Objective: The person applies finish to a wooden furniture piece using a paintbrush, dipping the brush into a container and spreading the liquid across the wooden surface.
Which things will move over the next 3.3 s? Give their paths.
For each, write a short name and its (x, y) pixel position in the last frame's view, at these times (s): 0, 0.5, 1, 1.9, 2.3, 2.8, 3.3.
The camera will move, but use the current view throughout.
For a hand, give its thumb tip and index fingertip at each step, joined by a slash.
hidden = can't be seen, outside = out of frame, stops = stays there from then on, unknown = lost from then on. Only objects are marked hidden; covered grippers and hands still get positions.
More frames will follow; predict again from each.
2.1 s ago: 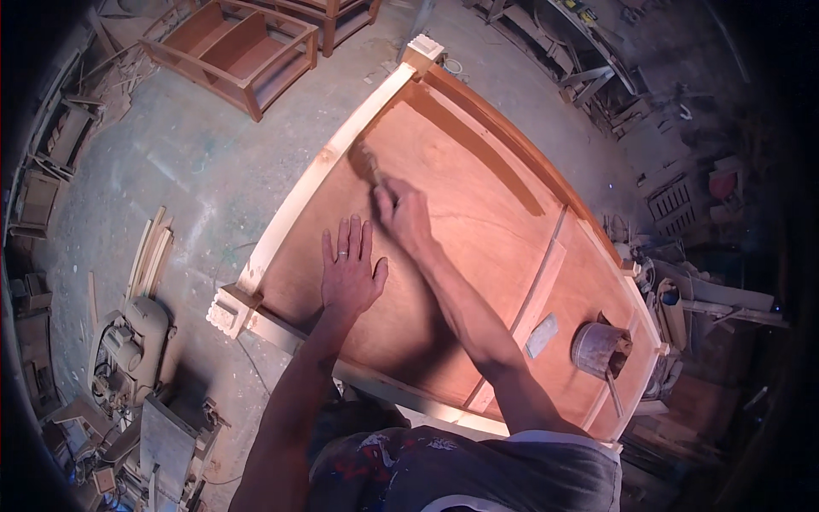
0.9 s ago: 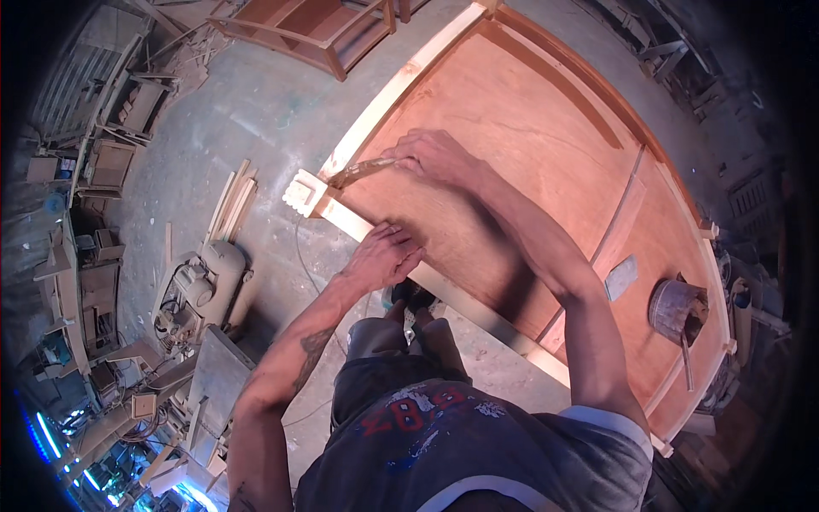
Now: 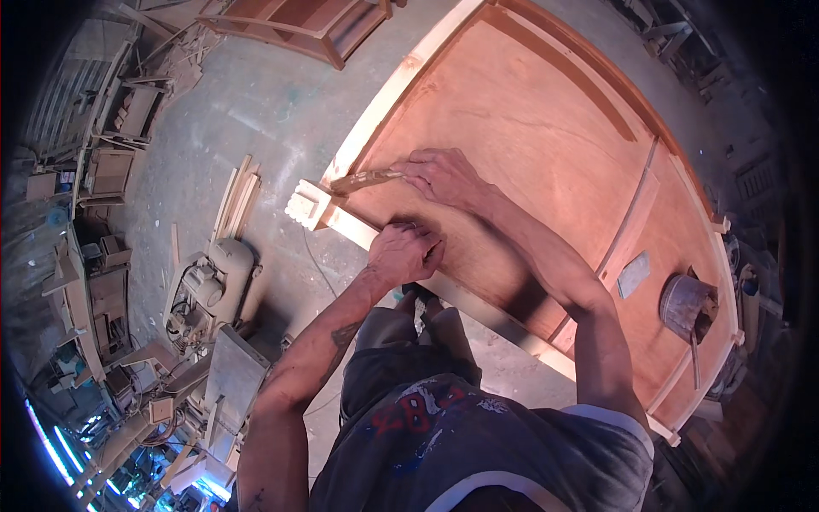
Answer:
paintbrush: (376, 177) (398, 168) (415, 118) (426, 160) (435, 150) (407, 143) (354, 143)
right hand: (411, 173)/(396, 164) (429, 167)/(416, 157) (447, 121)/(436, 113) (442, 191)/(439, 164) (469, 168)/(462, 151) (428, 120)/(427, 121) (359, 120)/(364, 127)

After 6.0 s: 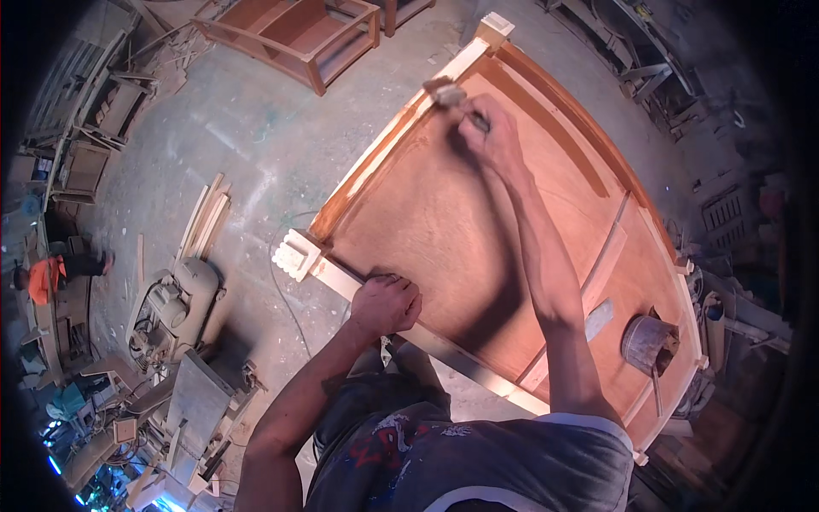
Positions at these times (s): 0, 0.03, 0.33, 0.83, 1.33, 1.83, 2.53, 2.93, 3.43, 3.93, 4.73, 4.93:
paintbrush: (456, 100) (446, 110) (366, 214) (345, 239) (354, 237) (353, 220) (414, 147) (442, 116) (382, 190) (446, 117) (401, 189) (457, 122)
right hand: (464, 129)/(460, 123) (461, 132)/(457, 126) (390, 240)/(384, 233) (375, 267)/(366, 265) (386, 264)/(378, 263) (376, 261)/(369, 259) (431, 175)/(426, 167) (454, 145)/(448, 137) (399, 229)/(395, 223) (453, 151)/(448, 142) (430, 202)/(426, 193) (468, 142)/(466, 133)

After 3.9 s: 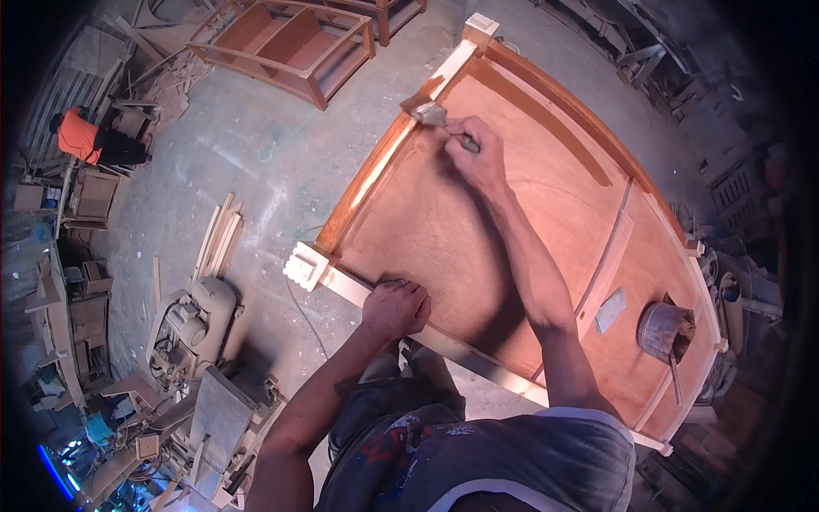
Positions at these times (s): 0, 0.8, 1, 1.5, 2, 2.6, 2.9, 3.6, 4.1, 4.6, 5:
paintbrush: (438, 119) (400, 192) (449, 123) (426, 151) (470, 87) (451, 73) (454, 66) (447, 80) (454, 64) (444, 65) (465, 66)
left hand: (424, 298)/(417, 300) (417, 303)/(413, 303) (421, 304)/(415, 305) (437, 251)/(437, 221) (442, 249)/(441, 213) (439, 250)/(440, 211) (432, 253)/(431, 215) (430, 261)/(430, 233) (428, 258)/(431, 228) (424, 263)/(427, 231) (431, 262)/(434, 228)
right hand: (447, 151)/(441, 143) (429, 203)/(424, 194) (461, 141)/(459, 133) (429, 187)/(427, 178) (475, 106)/(476, 101) (432, 86)/(432, 79) (425, 63)/(428, 57) (413, 87)/(417, 80) (425, 52)/(428, 49) (405, 48)/(418, 49) (418, 54)/(437, 57)

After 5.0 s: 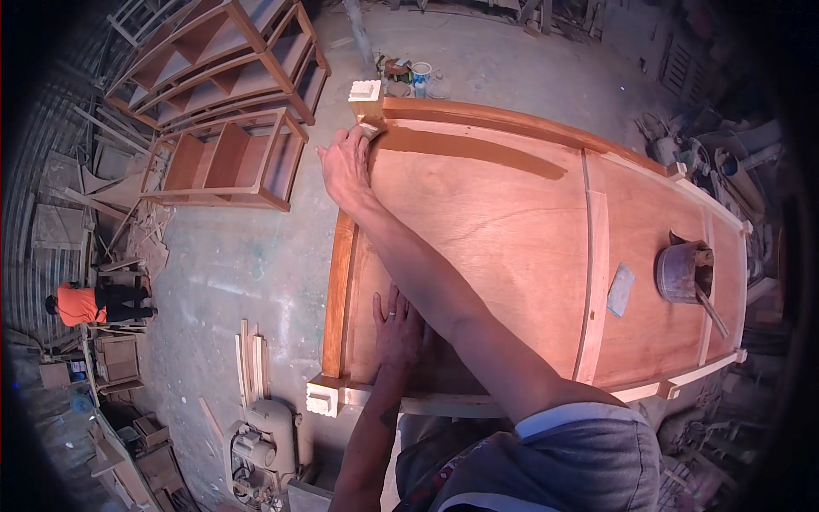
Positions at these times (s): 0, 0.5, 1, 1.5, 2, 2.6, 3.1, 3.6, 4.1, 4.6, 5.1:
paintbrush: (366, 132) (353, 151) (342, 193) (370, 177) (368, 170) (357, 131) (380, 165) (432, 143) (474, 147) (473, 155) (471, 147)
right hand: (317, 147)/(336, 139) (307, 172)/(323, 158) (302, 221)/(315, 204) (372, 180)/(376, 176) (368, 181)/(372, 176) (335, 139)/(333, 132) (372, 174)/(366, 162) (437, 155)/(434, 145) (483, 159)/(481, 150) (468, 167)/(462, 155) (493, 157)/(488, 152)

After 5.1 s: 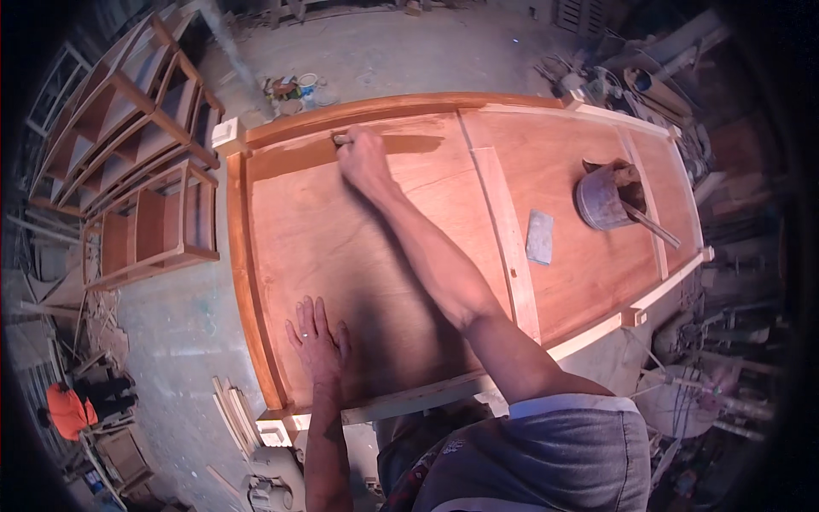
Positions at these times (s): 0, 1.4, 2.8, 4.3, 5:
paintbrush: (343, 141) (316, 141) (334, 130) (269, 139) (468, 142)
right hand: (367, 144)/(362, 140) (320, 145)/(318, 141) (345, 144)/(337, 123) (270, 148)/(267, 144) (504, 154)/(504, 139)

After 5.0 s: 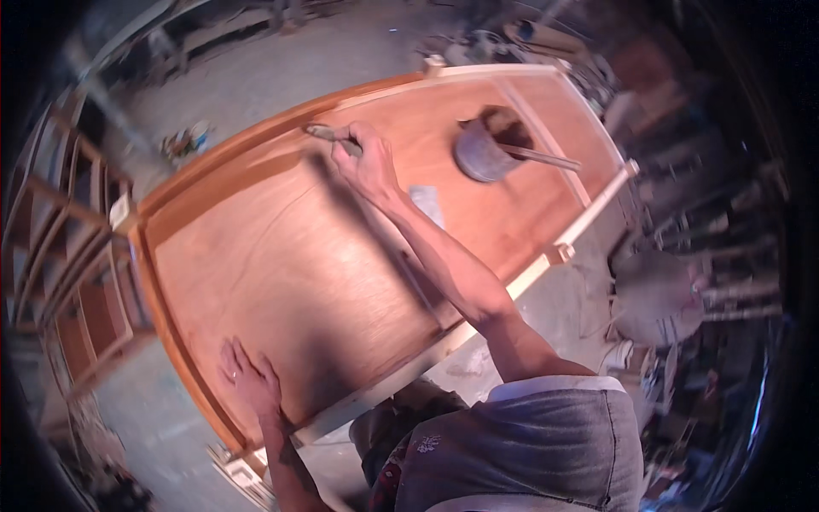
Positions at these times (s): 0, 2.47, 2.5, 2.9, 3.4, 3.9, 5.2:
paintbrush: (333, 136) (340, 193) (340, 188) (374, 226) (338, 115) (338, 169) (404, 305)
left hand: (268, 355)/(245, 336) (257, 355)/(226, 349) (258, 354)/(227, 348) unknown
right hand: (370, 137)/(369, 123) (338, 205)/(339, 194) (328, 206)/(326, 195) (351, 246)/(351, 237) (332, 128)/(341, 130) (340, 192)/(344, 187) (407, 313)/(410, 312)

